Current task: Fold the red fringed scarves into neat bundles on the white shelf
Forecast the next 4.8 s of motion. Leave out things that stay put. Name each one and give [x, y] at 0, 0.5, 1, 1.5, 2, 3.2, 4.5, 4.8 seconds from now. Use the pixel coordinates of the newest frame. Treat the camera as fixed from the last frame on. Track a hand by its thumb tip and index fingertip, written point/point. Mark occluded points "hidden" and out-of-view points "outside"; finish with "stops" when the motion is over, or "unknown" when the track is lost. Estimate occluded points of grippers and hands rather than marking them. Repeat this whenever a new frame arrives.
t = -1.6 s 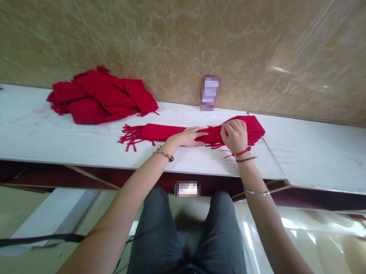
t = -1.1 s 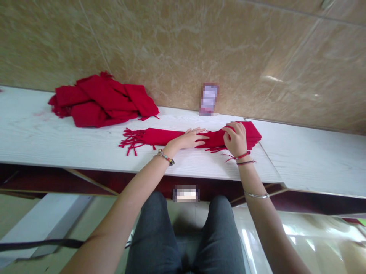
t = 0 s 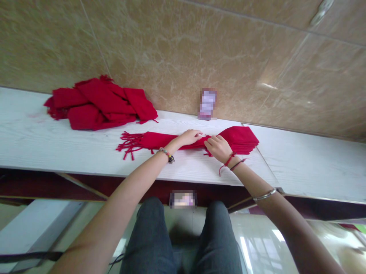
red fringed scarf: [209, 142] [213, 136] [223, 132] [236, 134] [235, 142] stops
left hand: [201, 138]/[204, 138] [206, 128]/[209, 125] [222, 108]/[226, 103] [248, 121]/[242, 100] [234, 134]/[244, 122] [221, 130]/[233, 125] [239, 144]/[237, 132] [238, 142]/[234, 124]
right hand: [206, 144]/[206, 147] [209, 133]/[205, 129] [225, 112]/[230, 103] [249, 108]/[250, 99] [250, 122]/[251, 115] [249, 130]/[247, 124] [245, 131]/[241, 127] [246, 126]/[242, 119]

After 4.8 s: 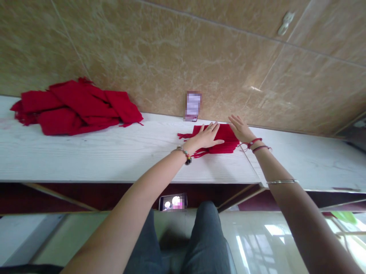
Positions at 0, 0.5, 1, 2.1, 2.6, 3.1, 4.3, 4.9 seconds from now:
red fringed scarf: [217, 140] [212, 140] [208, 140] [208, 136] [218, 134] [224, 136] [227, 138] [221, 141]
left hand: [221, 141]/[217, 125] [201, 138]/[201, 119] [167, 140]/[177, 140] [192, 127]/[192, 126] [218, 106]/[222, 106] [229, 110]/[228, 112] [222, 146]/[226, 133] [216, 150]/[221, 134]
right hand: [229, 126]/[225, 119] [223, 135]/[219, 129] [222, 135]/[217, 130] [203, 138]/[201, 138] [216, 129]/[224, 108] [237, 122]/[239, 118] [243, 133]/[242, 132] [226, 133]/[223, 128]

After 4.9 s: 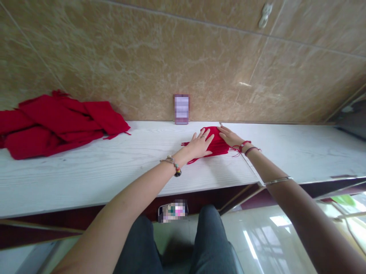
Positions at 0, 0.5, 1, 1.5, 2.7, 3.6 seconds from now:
red fringed scarf: [215, 142] [189, 143] [165, 143] [168, 141] [172, 138] [195, 115]
left hand: [210, 153]/[213, 135] [180, 152]/[186, 139] [155, 144]/[156, 131] [165, 139]/[160, 141] [178, 136]/[168, 123] [185, 106]/[202, 69]
right hand: [219, 134]/[215, 128] [195, 139]/[192, 131] [169, 138]/[168, 130] [185, 139]/[184, 130] [187, 145]/[183, 132] [198, 132]/[218, 102]

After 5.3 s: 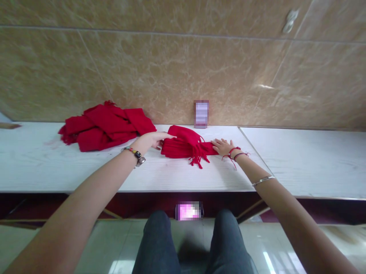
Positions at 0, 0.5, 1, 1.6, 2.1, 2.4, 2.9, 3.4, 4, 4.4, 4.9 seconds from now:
red fringed scarf: [184, 143] [187, 144] [192, 141] [189, 145] [164, 143] [165, 148] stops
right hand: [214, 147]/[210, 143] [193, 139]/[195, 139] [209, 132]/[208, 131] [213, 144]/[213, 143] [211, 145]/[214, 144] [211, 145]/[214, 145] [212, 143]/[213, 144] [211, 146]/[210, 140] [209, 149]/[205, 151] [210, 146]/[208, 147] [209, 156]/[206, 152]

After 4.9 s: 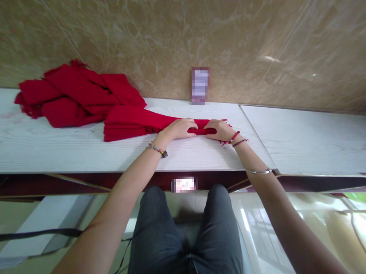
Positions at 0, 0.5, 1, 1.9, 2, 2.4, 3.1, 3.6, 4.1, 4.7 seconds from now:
left hand: [195, 134]/[197, 130] [195, 128]/[198, 125] [195, 132]/[202, 126] [200, 132]/[207, 126] [199, 134]/[206, 129] [201, 136]/[206, 129] unknown
right hand: [205, 135]/[202, 131] [209, 128]/[203, 128] [212, 127]/[205, 129] [219, 125]/[210, 128] [220, 128]/[210, 131] [227, 129]/[220, 132] [224, 128]/[218, 130] [218, 125]/[212, 127] [220, 124]/[214, 122] [218, 124]/[214, 123]

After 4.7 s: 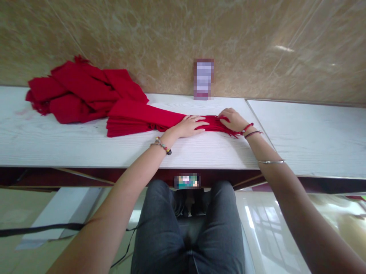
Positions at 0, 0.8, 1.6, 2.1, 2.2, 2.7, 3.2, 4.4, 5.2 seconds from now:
right hand: [221, 119]/[217, 119] [226, 120]/[222, 120] [231, 118]/[231, 120] [234, 122]/[234, 125] [239, 117]/[239, 119] [232, 126]/[230, 126] [222, 129]/[218, 130] [221, 123]/[217, 123] [222, 126]/[218, 127]

